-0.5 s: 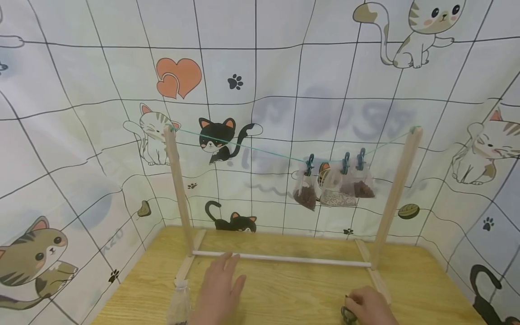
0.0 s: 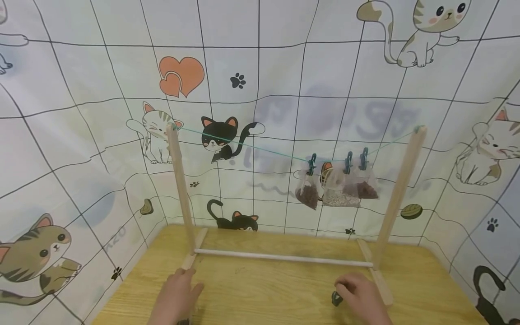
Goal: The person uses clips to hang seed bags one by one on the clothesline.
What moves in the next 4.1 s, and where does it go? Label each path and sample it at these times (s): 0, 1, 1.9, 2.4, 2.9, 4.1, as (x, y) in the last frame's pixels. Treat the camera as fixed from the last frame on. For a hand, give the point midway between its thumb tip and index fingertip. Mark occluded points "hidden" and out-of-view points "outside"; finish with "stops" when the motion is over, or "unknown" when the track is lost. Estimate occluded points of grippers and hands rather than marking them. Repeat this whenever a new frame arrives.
small mesh bag of dark seeds: (181, 306) (183, 312) (242, 246) (267, 201) (278, 189) (285, 191)
dark teal clip: (336, 297) (329, 291) (317, 219) (300, 161) (291, 150) (284, 163)
left hand: (203, 278) (190, 295) (245, 224) (274, 175) (281, 164) (281, 160)
right hand: (340, 286) (334, 288) (324, 215) (311, 156) (301, 147) (291, 153)

